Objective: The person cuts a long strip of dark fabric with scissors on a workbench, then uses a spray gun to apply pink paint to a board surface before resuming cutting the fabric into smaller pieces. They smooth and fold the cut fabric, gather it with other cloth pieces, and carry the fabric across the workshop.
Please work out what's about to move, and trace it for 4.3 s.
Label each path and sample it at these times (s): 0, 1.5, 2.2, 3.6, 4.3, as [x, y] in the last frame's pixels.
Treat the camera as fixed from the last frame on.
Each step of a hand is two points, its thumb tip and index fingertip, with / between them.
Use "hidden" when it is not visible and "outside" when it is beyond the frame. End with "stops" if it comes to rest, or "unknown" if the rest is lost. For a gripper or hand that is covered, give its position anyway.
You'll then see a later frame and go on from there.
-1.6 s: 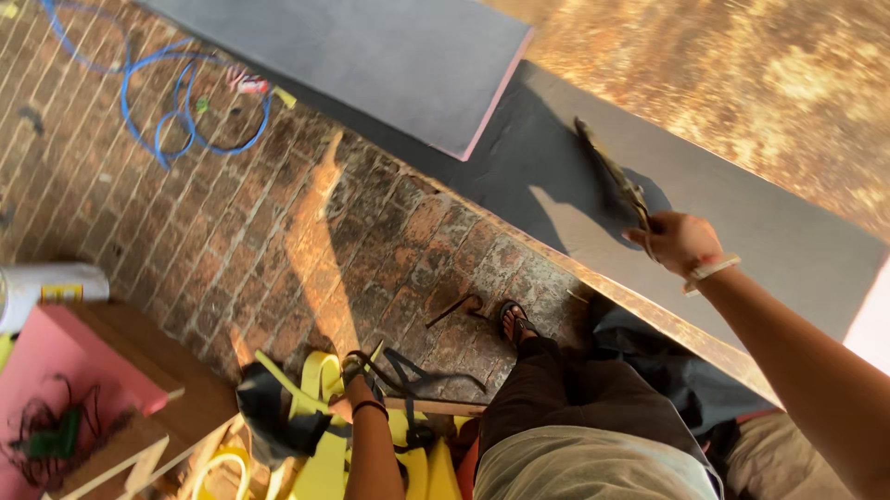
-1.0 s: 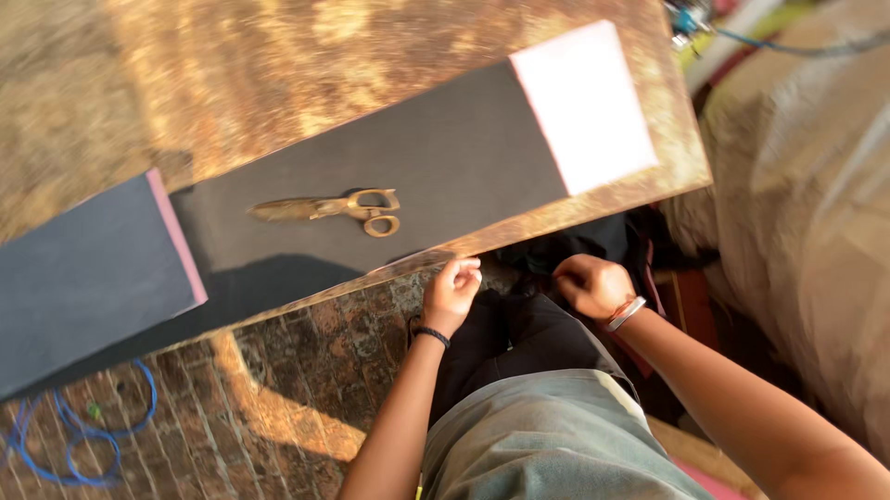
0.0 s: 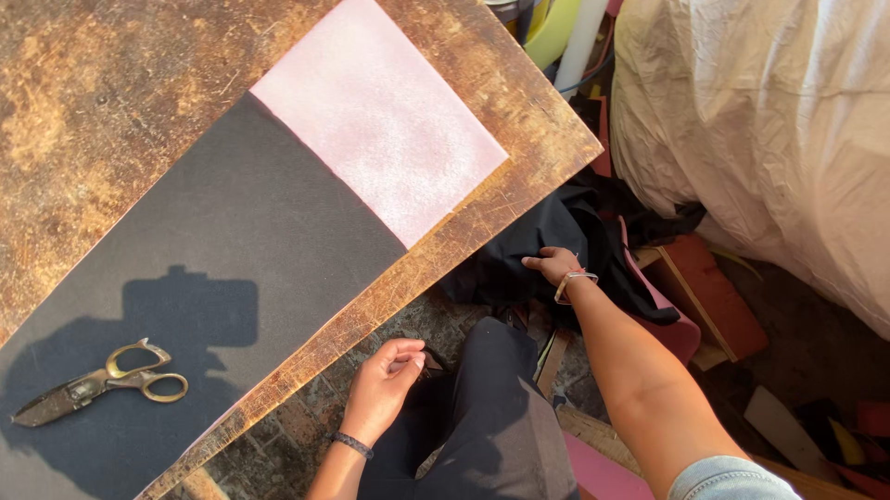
large dark fabric sheet: [542, 239] outside outside hidden hidden
left hand: [421, 359]/[422, 346] outside outside [473, 406]/[471, 392] [521, 250]/[522, 245]
right hand: [517, 256]/[533, 249] outside outside [547, 444]/[547, 433] [533, 231]/[537, 226]

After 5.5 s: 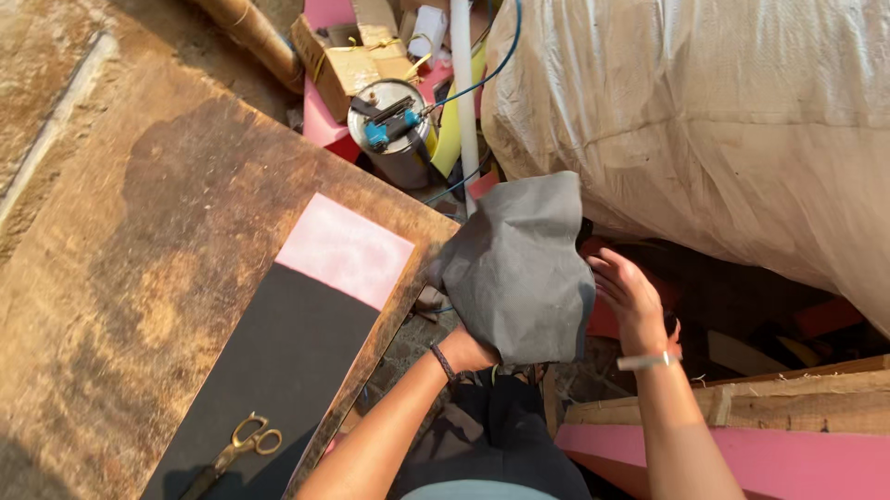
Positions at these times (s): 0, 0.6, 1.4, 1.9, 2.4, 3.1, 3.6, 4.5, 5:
small dark grey fabric piece: [521, 267] [434, 244] [414, 269] [404, 264] [405, 260] [371, 228] [366, 224] [358, 225] [351, 223]
left hand: [513, 343]/[528, 327] [466, 317]/[426, 265] [339, 336]/[372, 327] [320, 319]/[344, 315] [347, 319]/[346, 321] [301, 271]/[298, 279] [294, 269]/[262, 272] [364, 259]/[332, 243] [389, 283]/[353, 268]
right hand: [629, 271]/[606, 256] [445, 314]/[439, 289] [488, 223]/[492, 228] [416, 213]/[408, 208] [441, 193]/[442, 193] [364, 156]/[373, 144] [321, 286]/[305, 247] [377, 268]/[365, 230] [368, 265]/[353, 229]

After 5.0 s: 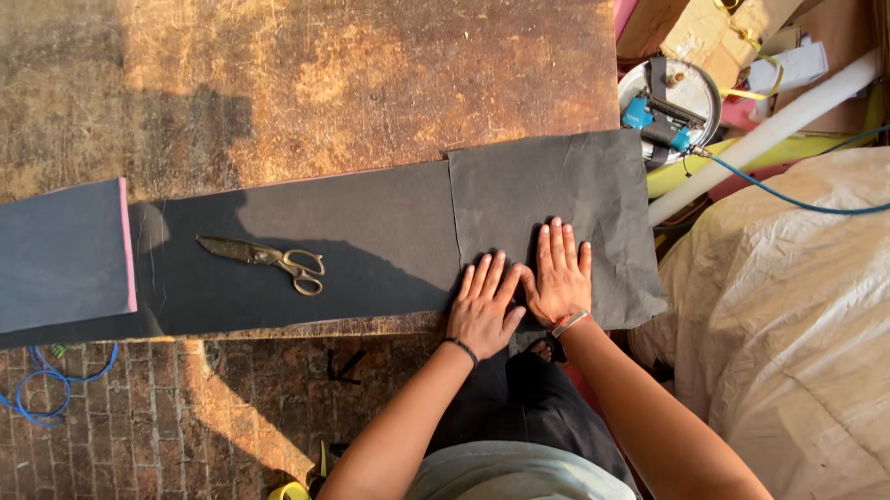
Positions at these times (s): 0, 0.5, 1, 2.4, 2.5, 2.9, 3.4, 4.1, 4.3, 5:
large brass-handled scissors: [267, 257] [267, 257] [267, 257] [275, 264] [302, 268] [492, 358] [567, 410] [538, 400] [519, 384] [508, 377]
small dark grey fabric piece: [553, 222] [568, 242] [569, 248] [563, 245] [556, 254] stops
left hand: [520, 305]/[511, 260] [506, 201]/[493, 158] [504, 209]/[491, 167] [313, 242]/[288, 259] [324, 250]/[317, 251] [509, 327]/[513, 324] [539, 328]/[544, 303] [501, 335]/[536, 303] stops
right hand: [521, 266]/[547, 225] [505, 251]/[530, 207] [521, 249]/[564, 217] [514, 349]/[518, 334] [498, 360]/[501, 345] [484, 393]/[482, 364] [545, 411]/[522, 429] [521, 404]/[492, 417] [491, 378]/[470, 392] [480, 361]/[464, 381]

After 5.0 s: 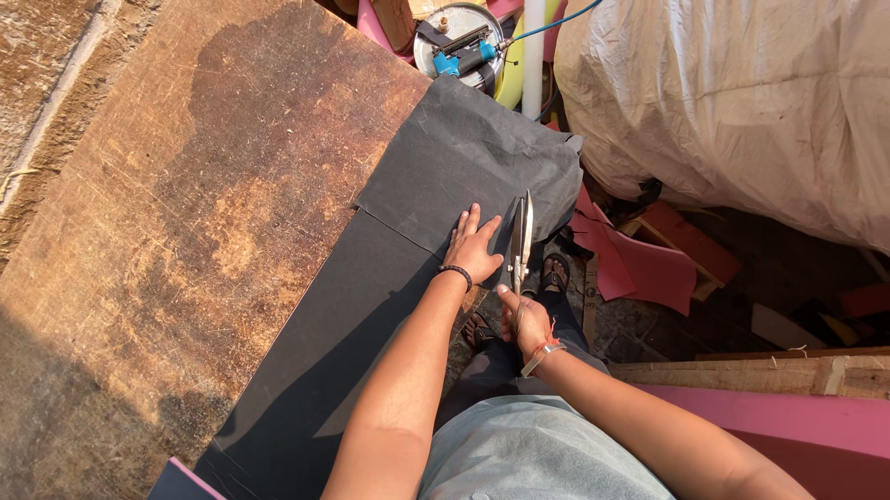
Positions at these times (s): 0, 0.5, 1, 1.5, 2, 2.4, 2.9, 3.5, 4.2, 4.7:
large brass-handled scissors: [517, 267] [562, 248] [561, 214] [537, 190] [495, 170] [466, 147] [551, 154] [544, 127] [534, 137] [549, 128]
wide ragged dark fabric offcut: hidden hidden hidden hidden hidden hidden [523, 123] [527, 186] [522, 194] [529, 190]
left hand: [500, 258]/[498, 215] [498, 260]/[498, 218] [494, 253]/[488, 221] [495, 247]/[486, 223] [480, 232]/[480, 220] [475, 225]/[482, 222] [464, 229]/[465, 217] [522, 248]/[499, 234] [527, 244]/[494, 230] [527, 244]/[494, 228]
right hand: [502, 287]/[509, 312] [554, 279]/[578, 284] [569, 256]/[595, 252] [540, 226]/[568, 219] [513, 213]/[543, 206] [482, 186]/[507, 180] [595, 172]/[604, 160] [589, 124]/[578, 105] [576, 130]/[558, 115] [601, 117]/[594, 92]

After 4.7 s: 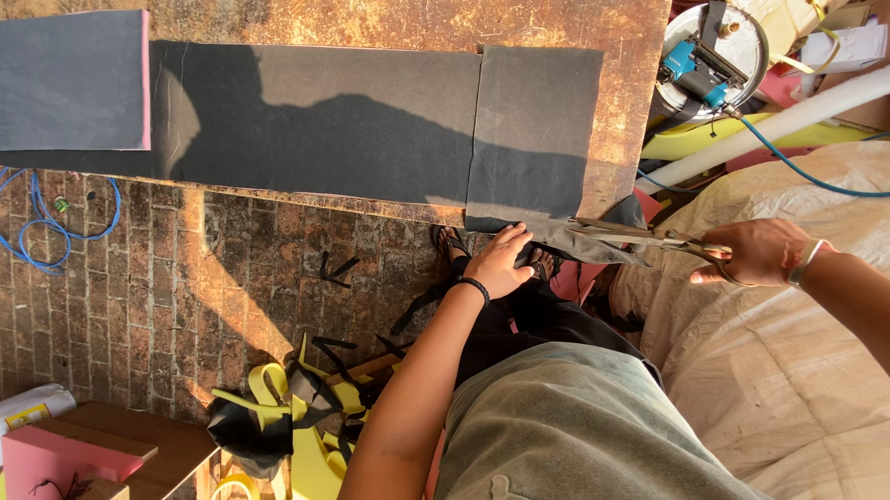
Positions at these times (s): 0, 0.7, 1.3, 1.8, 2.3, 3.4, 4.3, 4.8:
large brass-handled scissors: [659, 240] [622, 231] [585, 225] [570, 222] [560, 223] [613, 205] [539, 289] [487, 281]
wide ragged dark fabric offcut: [584, 244] [579, 242] [578, 241] [570, 242] [549, 239] hidden hidden hidden
left hand: [530, 271]/[530, 232] [529, 271]/[528, 231] [530, 273]/[531, 233] [521, 267]/[520, 234] [481, 225]/[472, 226] [485, 172]/[466, 169] [493, 218]/[486, 204] [481, 207]/[478, 211]
right hand: [692, 284]/[717, 263] [653, 270]/[663, 245] [613, 256]/[632, 241] [598, 251]/[616, 238] [582, 249]/[616, 237] [613, 247]/[616, 262] [523, 327]/[524, 344] [477, 310]/[474, 327]

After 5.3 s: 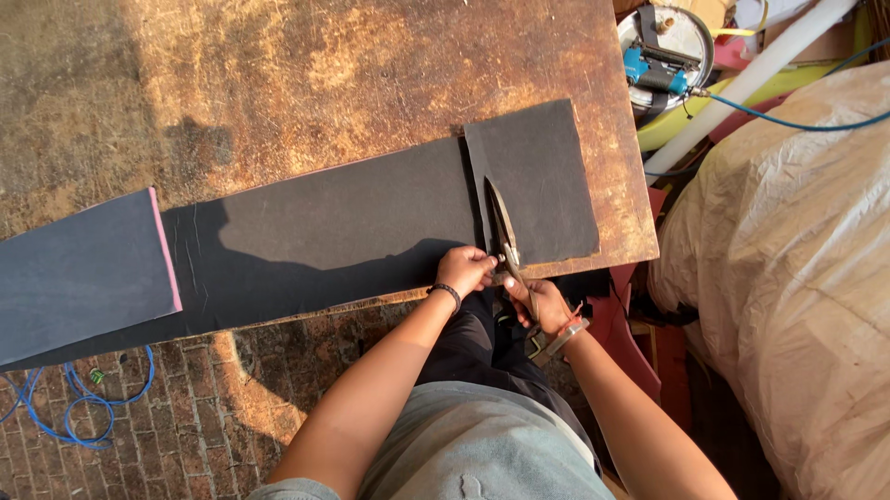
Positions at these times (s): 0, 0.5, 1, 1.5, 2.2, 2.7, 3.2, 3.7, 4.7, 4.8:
large brass-handled scissors: [510, 254] [511, 198] [668, 129] [634, 102] [562, 115] [567, 62] [555, 49] [555, 49] hidden hidden
long pink foam strip covered in dark fabric: [278, 250] [278, 250] [278, 250] [278, 250] [278, 250] [278, 250] [278, 250] [278, 250] [252, 218] [199, 237]
small dark grey fabric piece: [535, 183] [535, 183] [535, 183] [535, 183] [535, 183] [535, 183] [535, 183] [535, 183] [385, 151] [265, 150]
narrow dark fabric strip: [480, 194] [439, 192] [346, 18] hidden hidden hidden hidden hidden hidden hidden
thin dark fabric trimming: hidden hidden hidden hidden hidden [396, 120] [406, 176] [413, 202] [209, 396] hidden
left hand: [495, 258]/[492, 263] [396, 213]/[396, 216] [506, 142]/[500, 127] [548, 131]/[545, 132] [559, 98]/[553, 105] [391, 151]/[386, 149] [408, 215]/[410, 205] [410, 227]/[413, 220] [193, 417]/[195, 407] [180, 432]/[179, 423]
right hand: [507, 279]/[516, 301] [510, 238]/[527, 262] [695, 176]/[719, 164] [662, 133]/[678, 119] [579, 151]/[588, 134] [579, 114]/[602, 110] [466, 234]/[490, 189] [499, 273]/[513, 229] [298, 178]/[322, 188] [217, 192]/[237, 196]

